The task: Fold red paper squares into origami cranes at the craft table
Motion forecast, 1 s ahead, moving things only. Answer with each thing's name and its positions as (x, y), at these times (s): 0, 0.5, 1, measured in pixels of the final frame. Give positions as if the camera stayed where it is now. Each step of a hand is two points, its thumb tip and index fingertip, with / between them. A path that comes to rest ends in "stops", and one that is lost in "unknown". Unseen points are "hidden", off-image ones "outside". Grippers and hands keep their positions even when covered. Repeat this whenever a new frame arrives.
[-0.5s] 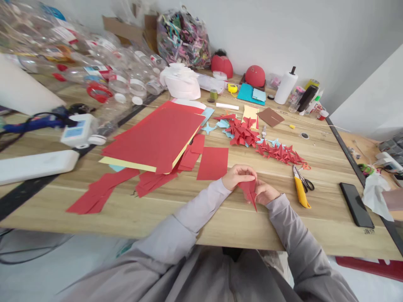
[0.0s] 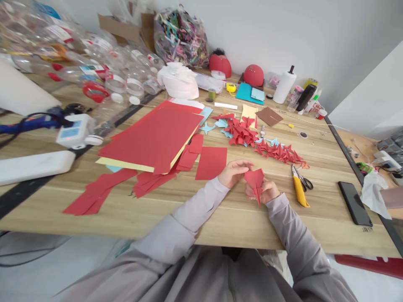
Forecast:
folded red paper figure: (255, 182) (258, 180) (265, 173)
left hand: (249, 169)/(254, 165) (247, 161)/(250, 161) (254, 172)/(252, 170)
right hand: (259, 189)/(256, 187) (259, 188)/(256, 184) (260, 170)/(259, 171)

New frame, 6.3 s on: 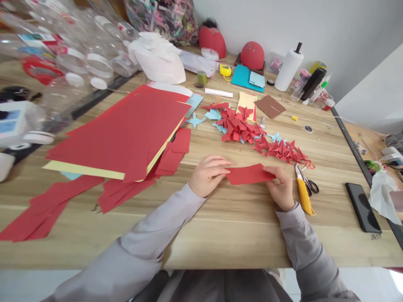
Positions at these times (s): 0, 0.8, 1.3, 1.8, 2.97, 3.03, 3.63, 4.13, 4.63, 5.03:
red paper square: (248, 174) (244, 172) (244, 172) (244, 176) (248, 176) (248, 176) (240, 160) (248, 190) (242, 193) (244, 171)
left hand: (226, 170)/(230, 174) (225, 178)/(229, 180) (229, 180)/(230, 180) (225, 182)/(231, 183) (229, 177)/(234, 160) (230, 178)/(237, 164) (236, 175)/(233, 166) (231, 172)/(237, 177) (237, 175)/(232, 176) (234, 175)/(225, 177)
right hand: (267, 178)/(262, 171) (258, 179)/(258, 180) (260, 179)/(260, 180) (262, 181)/(258, 181) (254, 179)/(256, 184) (254, 180)/(255, 185) (255, 178)/(261, 165) (262, 178)/(263, 165) (257, 182)/(260, 169) (250, 189)/(251, 179)

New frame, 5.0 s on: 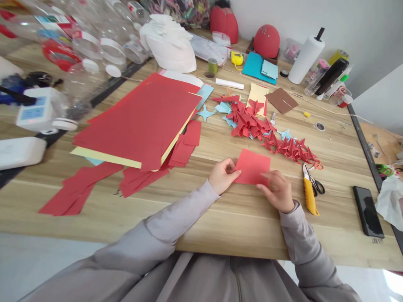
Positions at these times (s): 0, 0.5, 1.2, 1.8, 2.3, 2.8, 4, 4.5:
red paper square: (253, 168) (252, 164) (255, 172) (257, 171) (254, 173) (253, 174) stops
left hand: (242, 171)/(233, 172) (250, 169)/(244, 179) (235, 172)/(237, 171) (240, 175)/(247, 167) (250, 198)/(249, 180) (252, 200)/(248, 180) stops
right hand: (258, 186)/(258, 176) (255, 184)/(252, 180) (258, 187)/(255, 192) (261, 177)/(264, 189) (257, 177)/(260, 182) (259, 175)/(260, 171) (260, 180)/(258, 174) (261, 180)/(259, 174)

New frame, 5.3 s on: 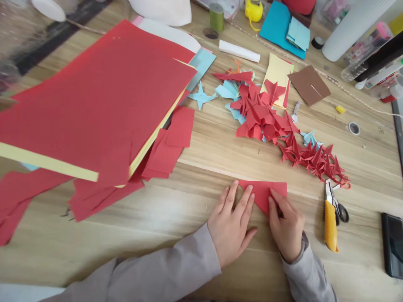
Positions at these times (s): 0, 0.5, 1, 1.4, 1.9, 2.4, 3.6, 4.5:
left hand: (258, 228)/(254, 195) (259, 228)/(255, 196) (258, 227)/(255, 196) (259, 229)/(255, 196) (259, 228)/(256, 195) (259, 228)/(256, 196) (260, 224)/(255, 190) (261, 240)/(266, 206)

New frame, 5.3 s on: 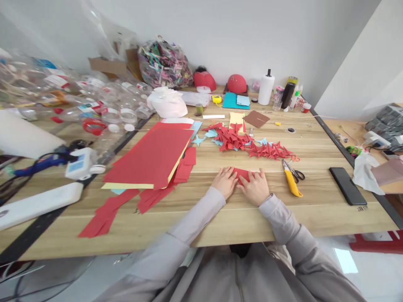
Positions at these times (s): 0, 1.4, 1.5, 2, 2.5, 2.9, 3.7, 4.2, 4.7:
left hand: (236, 178)/(237, 174) (238, 172)/(236, 168) (237, 170)/(235, 166) (238, 179)/(236, 171) (234, 173)/(235, 168) (234, 174)/(235, 168) (240, 180)/(238, 173) (239, 179)/(237, 173) (237, 173)/(235, 166)
right hand: (237, 186)/(240, 177) (239, 193)/(239, 184) (238, 194)/(239, 185) (241, 190)/(237, 185) (240, 180)/(235, 174) (240, 187)/(239, 183) (244, 196)/(241, 192) stops

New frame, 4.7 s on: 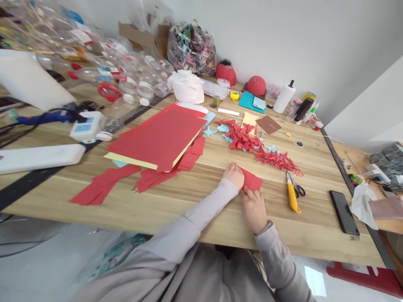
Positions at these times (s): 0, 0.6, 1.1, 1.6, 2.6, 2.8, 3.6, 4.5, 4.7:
red paper square: (251, 180) (250, 177) (250, 174) (249, 176) (244, 187) (245, 186) (248, 184) (251, 169) (254, 168)
left hand: (240, 175)/(239, 167) (235, 175)/(238, 169) (232, 173)/(238, 166) (233, 174)/(237, 165) (234, 170)/(240, 163) (237, 168)/(241, 161) (243, 172)/(241, 161) (241, 169)/(246, 161) (237, 171)/(247, 162)
right hand: (243, 200)/(240, 194) (238, 177)/(238, 170) (239, 171)/(236, 163) (235, 177)/(238, 169) (246, 179)/(252, 178) (248, 178)/(252, 176) (246, 178)/(254, 171) (260, 170)/(260, 170) (264, 169)/(264, 169)

